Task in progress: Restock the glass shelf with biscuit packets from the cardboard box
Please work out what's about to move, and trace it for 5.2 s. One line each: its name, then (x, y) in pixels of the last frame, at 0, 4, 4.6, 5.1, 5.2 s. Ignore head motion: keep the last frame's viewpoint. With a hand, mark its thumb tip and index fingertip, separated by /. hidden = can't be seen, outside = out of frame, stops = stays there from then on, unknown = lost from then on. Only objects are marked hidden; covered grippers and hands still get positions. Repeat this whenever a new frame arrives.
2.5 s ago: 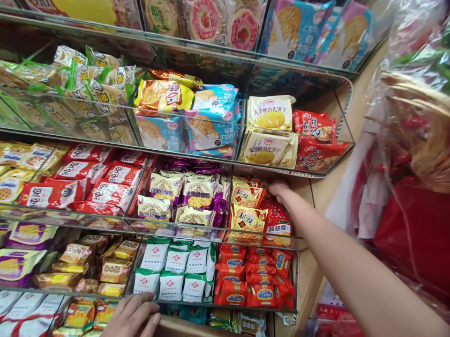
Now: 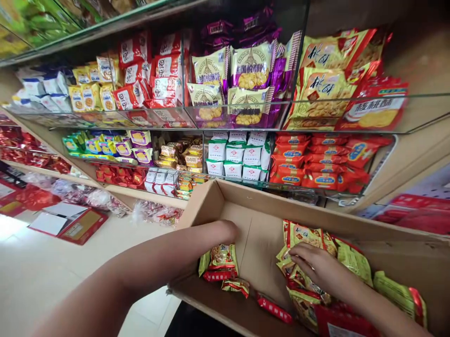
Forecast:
gold and red biscuit packet: (299, 267) (364, 47) stops
gold biscuit packet with yellow back: (354, 262) hidden (348, 243) (349, 256) (349, 260)
right hand: (293, 256)/(290, 262) (367, 128)/(353, 105) (320, 256)/(310, 227) unknown

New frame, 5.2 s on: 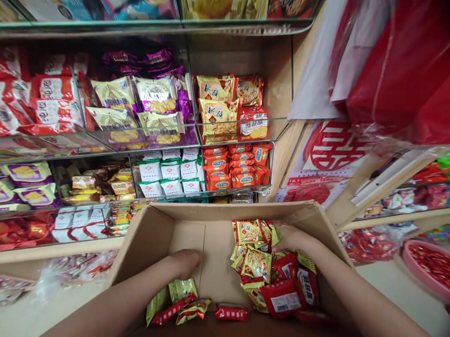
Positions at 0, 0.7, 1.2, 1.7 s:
gold biscuit packet with yellow back: (281, 243) (262, 236) (250, 207) (251, 204)
right hand: (275, 251)/(266, 229) (263, 247)/(262, 231) (267, 183)/(267, 200) (279, 175)/(279, 195)

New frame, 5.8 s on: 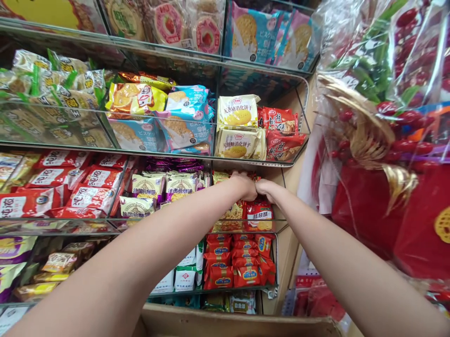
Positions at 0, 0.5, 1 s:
gold biscuit packet with yellow back: (255, 185) (252, 186) (254, 203)
left hand: (256, 197)/(255, 188) (252, 191)/(250, 171) outside

